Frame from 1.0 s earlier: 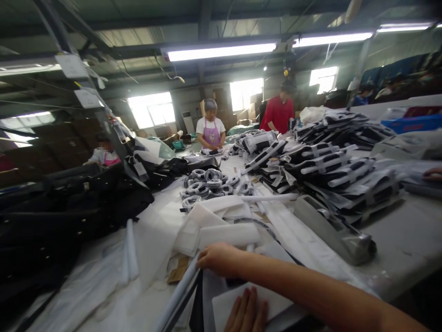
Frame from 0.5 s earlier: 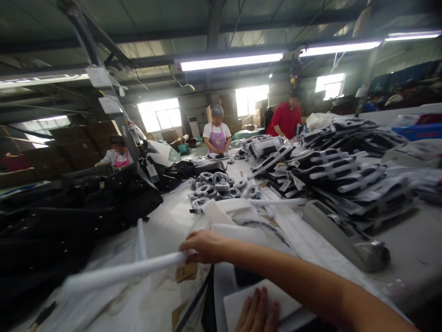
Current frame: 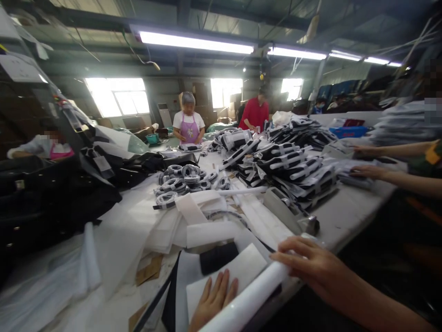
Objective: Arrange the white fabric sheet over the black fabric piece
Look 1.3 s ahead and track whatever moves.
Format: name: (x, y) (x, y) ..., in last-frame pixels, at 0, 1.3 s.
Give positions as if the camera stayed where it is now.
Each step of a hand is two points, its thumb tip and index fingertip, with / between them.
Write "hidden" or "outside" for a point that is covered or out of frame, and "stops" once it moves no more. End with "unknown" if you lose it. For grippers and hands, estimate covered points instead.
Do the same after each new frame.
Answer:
right hand: (291, 264)/(274, 259) (268, 284)/(253, 276)

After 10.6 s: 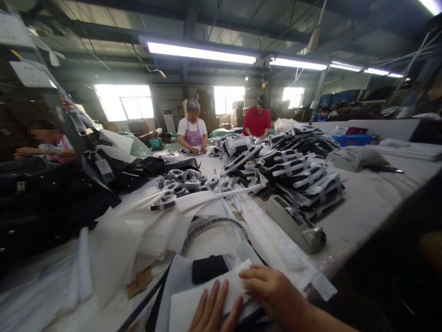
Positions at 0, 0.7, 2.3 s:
left hand: (229, 317)/(242, 300) outside/(237, 298) (239, 319)/(248, 304)
right hand: (250, 286)/(239, 291) (257, 301)/(246, 300) unknown

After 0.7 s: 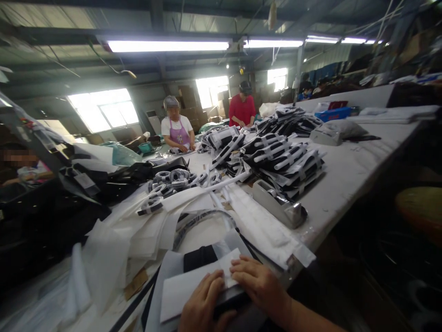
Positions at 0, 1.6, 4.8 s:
left hand: (232, 308)/(224, 280) (226, 298)/(234, 283) (224, 295)/(234, 278)

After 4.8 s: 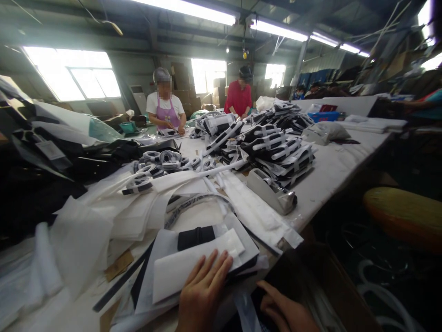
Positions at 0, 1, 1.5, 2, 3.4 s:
translucent plastic strip: (247, 311) (252, 315) (245, 301) (237, 286) (226, 237)
left hand: (220, 274)/(231, 259) (220, 267)/(230, 252) stops
right hand: (271, 309)/(256, 286) (247, 306)/(246, 310) unknown

